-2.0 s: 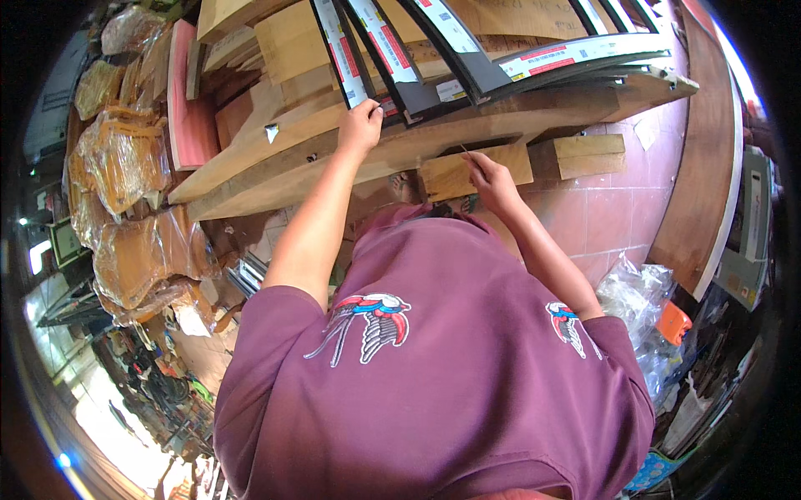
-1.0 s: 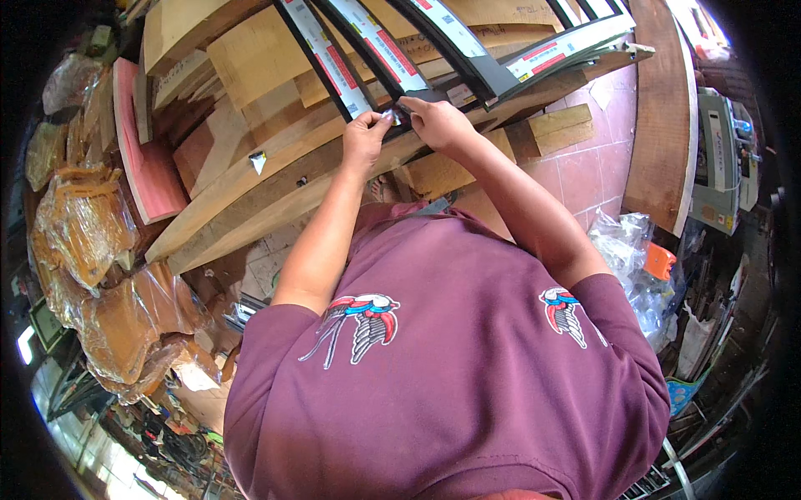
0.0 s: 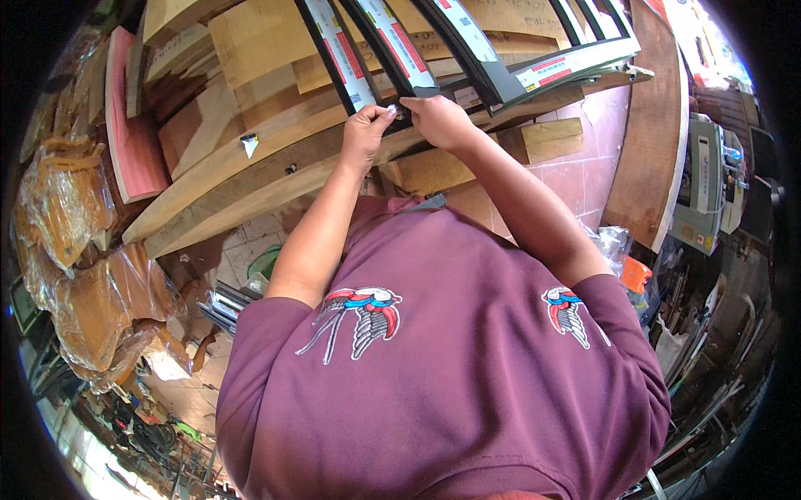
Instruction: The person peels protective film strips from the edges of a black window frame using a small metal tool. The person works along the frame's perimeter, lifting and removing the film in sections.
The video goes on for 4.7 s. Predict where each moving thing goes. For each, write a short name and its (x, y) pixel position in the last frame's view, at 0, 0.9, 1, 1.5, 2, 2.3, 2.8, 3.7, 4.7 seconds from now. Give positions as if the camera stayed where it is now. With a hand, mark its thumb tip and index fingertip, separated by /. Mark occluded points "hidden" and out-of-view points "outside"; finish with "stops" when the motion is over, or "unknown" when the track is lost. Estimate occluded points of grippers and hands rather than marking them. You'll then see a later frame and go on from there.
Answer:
small metal blade: hidden hidden hidden (442, 136) (471, 150) (467, 148) (466, 155) (446, 162) (429, 143)
crumpled white printed film scrap: (392, 111) (390, 111) (390, 111) (381, 118) (399, 110) hidden hidden (289, 122) (287, 125)
left hand: (393, 111)/(394, 117) (389, 114)/(390, 120) (388, 114)/(389, 120) (367, 121)/(370, 122) (408, 157)/(402, 132) (401, 183)/(399, 161) (412, 169)/(400, 149) (285, 127)/(290, 131) (364, 134)/(357, 145)
right hand: (415, 113)/(406, 101) (417, 111)/(407, 96) (416, 113)/(406, 100) (455, 149)/(445, 129) (478, 159)/(471, 138) (479, 162)/(473, 141) (474, 168)/(466, 147) (457, 173)/(447, 153) (444, 156)/(433, 136)

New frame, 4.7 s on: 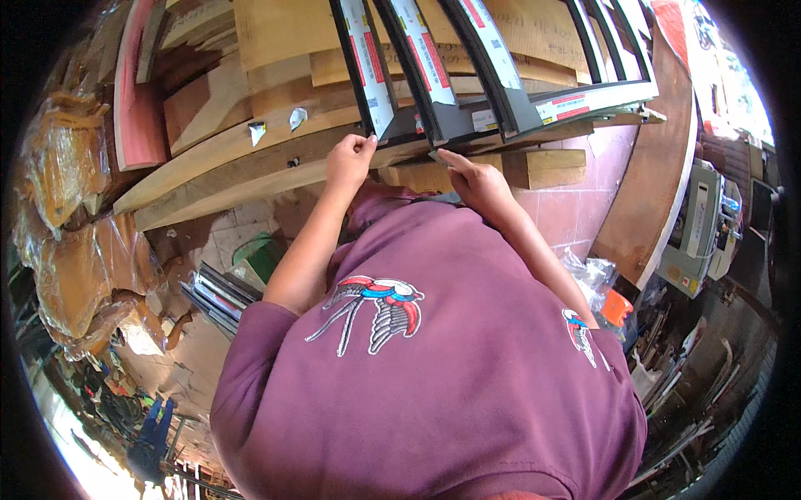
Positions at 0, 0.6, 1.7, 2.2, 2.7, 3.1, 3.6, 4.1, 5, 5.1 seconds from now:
small metal blade: (438, 157) (464, 161) (464, 170) (463, 171) (461, 169) (463, 173) (469, 171) (465, 169) (471, 178) (470, 178)
left hand: (373, 138)/(364, 147) (369, 136)/(366, 147) (372, 129)/(359, 133) (372, 129)/(364, 136) (368, 124)/(360, 128) (362, 129)/(357, 133) (370, 129)/(357, 133) (363, 81)/(356, 87) (365, 132)/(354, 136) (365, 132)/(354, 135)
right hand: (452, 173)/(443, 151) (478, 177)/(470, 156) (474, 185)/(467, 165) (472, 184)/(466, 164) (471, 185)/(465, 164) (472, 185)/(466, 166) (476, 184)/(471, 165) (474, 183)/(469, 163) (476, 189)/(472, 169) (475, 189)/(472, 170)

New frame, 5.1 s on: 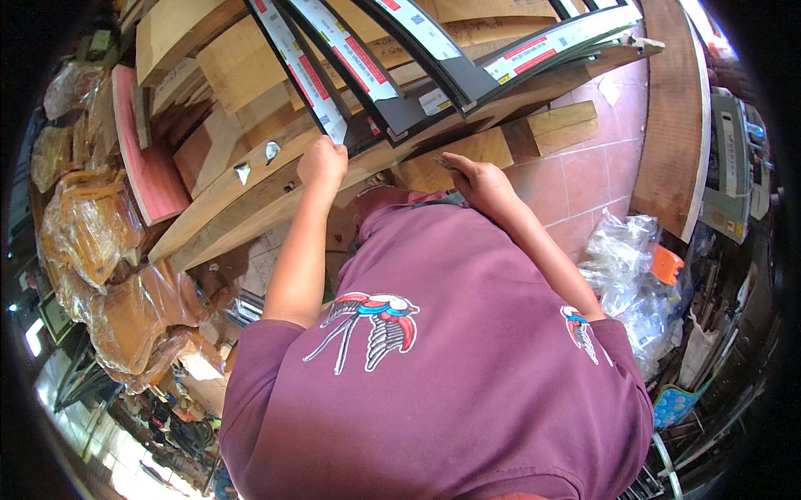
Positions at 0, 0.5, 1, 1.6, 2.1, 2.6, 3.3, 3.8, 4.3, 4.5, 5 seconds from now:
small metal blade: (447, 164) (447, 162) (453, 162) (445, 158) (442, 157) (437, 158) (408, 151) (368, 107) (355, 106) (350, 108) (342, 107)
dark twisted film scrap: hidden hidden hidden (336, 131) (335, 132) (335, 124) (325, 108) (333, 107) (330, 106) (325, 107) (324, 114)
left hand: (338, 146)/(331, 151) (340, 152)/(331, 157) (339, 149)/(333, 155) (341, 149)/(332, 152) (333, 145)/(327, 145) (337, 134)/(329, 131) (309, 97)/(304, 100) (339, 115)/(327, 104) (334, 113)/(327, 109) stops
right hand: (454, 175)/(447, 155) (457, 172)/(448, 154) (461, 172)/(454, 154) (455, 169)/(448, 150) (453, 169)/(445, 150) (449, 172)/(439, 149) (426, 166)/(416, 141) (377, 116)/(369, 98) (355, 115)/(357, 97) (352, 118)/(353, 101) (348, 119)/(344, 103)

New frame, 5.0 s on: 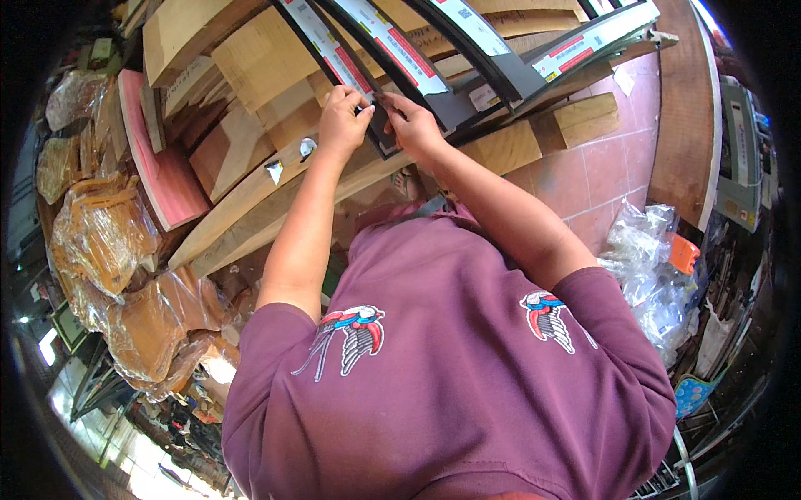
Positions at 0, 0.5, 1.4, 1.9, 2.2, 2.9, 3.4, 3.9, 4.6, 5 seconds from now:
small metal blade: (380, 100) (370, 99) (453, 164) (466, 160) (462, 156) (464, 157) (467, 155) (491, 120) hidden hidden
black window frame: (476, 30) (476, 30) (476, 30) (476, 30) (476, 30) (476, 30) (476, 30) (476, 30) (440, 5) (423, 18)
dark twisted film scrap: (363, 107) (359, 108) (335, 134) (342, 120) (341, 121) (339, 118) (331, 126) stops
left hand: (372, 108)/(366, 105) (369, 110)/(362, 109) (337, 140)/(332, 131) (353, 151)/(341, 124) (359, 162)/(345, 140) (357, 142)/(341, 121) (404, 123)/(379, 90) (405, 144)/(398, 125) (375, 120)/(389, 121) (378, 114)/(400, 109)
right hand: (389, 113)/(383, 97) (380, 113)/(369, 100) (463, 173)/(450, 157) (483, 175)/(474, 157) (481, 171)/(469, 154) (483, 173)/(472, 154) (484, 171)/(473, 152) (497, 137)/(497, 116) (460, 17)/(450, 31) (446, 35)/(437, 49)

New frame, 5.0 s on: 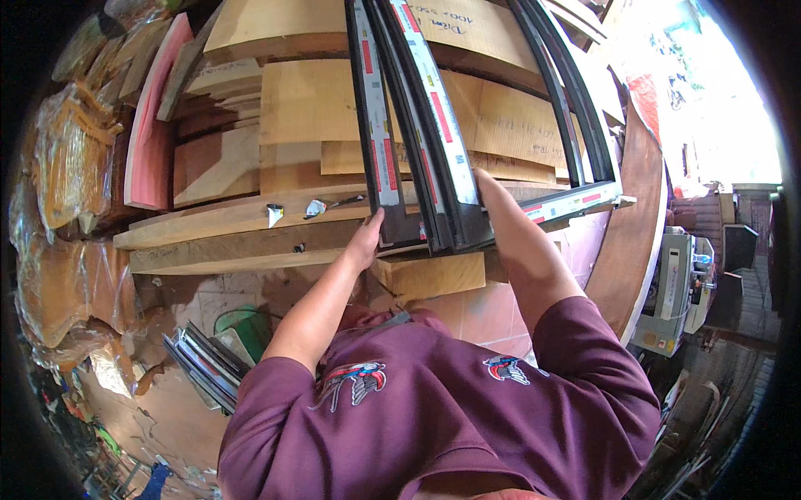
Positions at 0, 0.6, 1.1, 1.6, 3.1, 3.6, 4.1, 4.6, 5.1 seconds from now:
small metal blade: hidden hidden (444, 147) (545, 260) (643, 230) (623, 230) (610, 193) (605, 202) (606, 203)
black window frame: (451, 144) (403, 135) (366, 110) (445, 133) (657, 215) stops
black window frame: (425, 172) (383, 161) (403, 164) (429, 169) stops
black window frame: (382, 162) (374, 167) (364, 160) (352, 152) (352, 152) (352, 152) hidden hidden hidden
left hand: (380, 208)/(396, 211) (367, 201)/(398, 205) (344, 212)/(356, 208) (521, 236)/(523, 200) (577, 205)/(570, 193) (580, 205)/(568, 190) (573, 208)/(568, 198) stops
right hand: (458, 163)/(444, 172) (424, 174)/(411, 178) (435, 154)/(443, 146) (544, 271)/(545, 254) (641, 238)/(640, 227) (624, 238)/(621, 226) (614, 198)/(606, 190) (610, 208)/(602, 202) (610, 209)/(603, 205)

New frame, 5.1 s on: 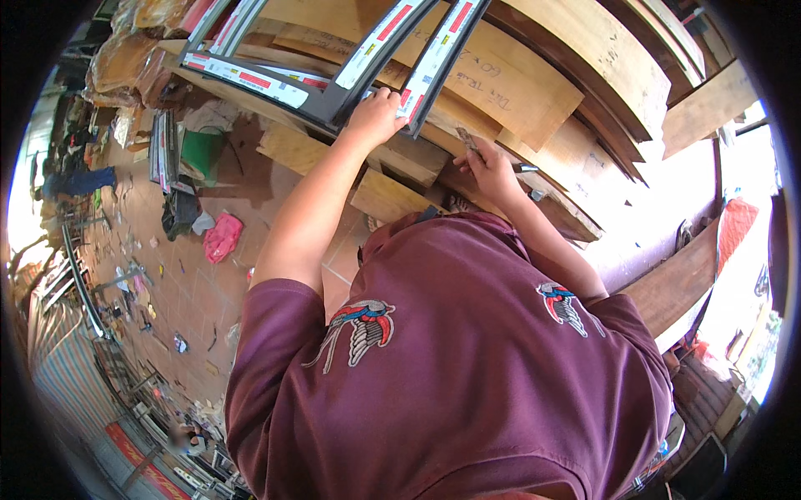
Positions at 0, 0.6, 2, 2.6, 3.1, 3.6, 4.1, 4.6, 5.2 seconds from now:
small metal blade: (467, 139) (459, 144) (459, 143) (445, 139) (457, 148) (490, 152) (479, 139) (406, 106) (403, 108)
left hand: (403, 119)/(393, 104) (403, 118)/(397, 110) (359, 102)/(348, 100) (398, 118)/(394, 114) (387, 115)/(372, 110) (390, 111)/(380, 111) (382, 109)/(368, 111) (382, 107)/(372, 107) (360, 116)/(351, 120)
right hand: (469, 152)/(465, 144) (462, 156)/(460, 144) (462, 154)/(460, 146) (450, 151)/(449, 136) (458, 158)/(458, 141) (489, 161)/(492, 151) (481, 149)/(479, 143) (413, 101)/(415, 96) (399, 97)/(399, 96)

